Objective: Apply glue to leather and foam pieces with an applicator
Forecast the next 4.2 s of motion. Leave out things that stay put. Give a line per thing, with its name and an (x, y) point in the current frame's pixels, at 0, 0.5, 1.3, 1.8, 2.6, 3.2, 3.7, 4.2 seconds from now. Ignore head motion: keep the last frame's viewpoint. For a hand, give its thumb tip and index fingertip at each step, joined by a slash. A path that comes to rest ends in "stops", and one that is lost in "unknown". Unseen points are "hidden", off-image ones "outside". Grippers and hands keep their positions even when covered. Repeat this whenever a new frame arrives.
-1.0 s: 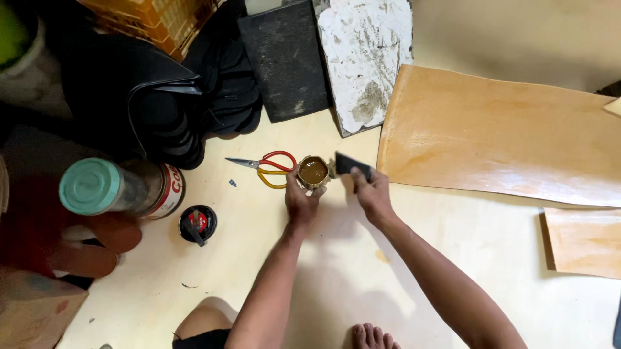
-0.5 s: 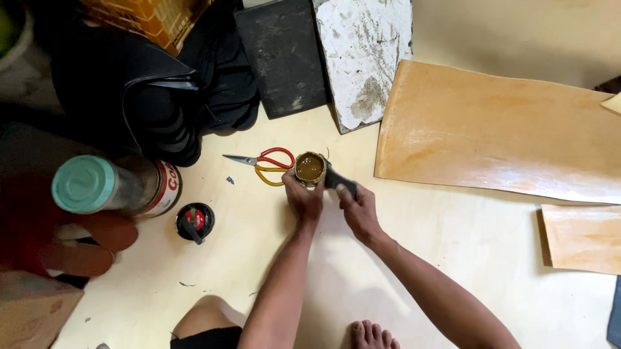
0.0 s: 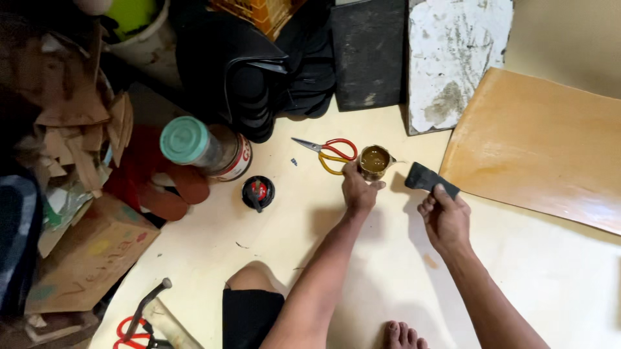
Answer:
black lid with red label: (258, 192) (259, 186) (374, 157) (375, 161) (371, 163) (371, 163) (371, 163) (378, 161)
flat black glue applicator: (431, 181) (456, 231) (433, 239) (441, 233) (483, 178) (534, 173) (500, 181) (426, 180)
left hand: (385, 183)/(356, 163) (285, 192)/(261, 175) (380, 179)/(375, 145) (393, 183)/(382, 135) (448, 209)/(444, 183) (453, 209)/(446, 183) (415, 207)/(401, 194) (395, 177)/(375, 157)
right hand: (435, 186)/(437, 196) (463, 238)/(462, 249) (439, 246)/(440, 257) (447, 239)/(441, 244) (501, 190)/(489, 183) (532, 177)/(536, 182) (502, 192)/(496, 191) (427, 194)/(422, 196)

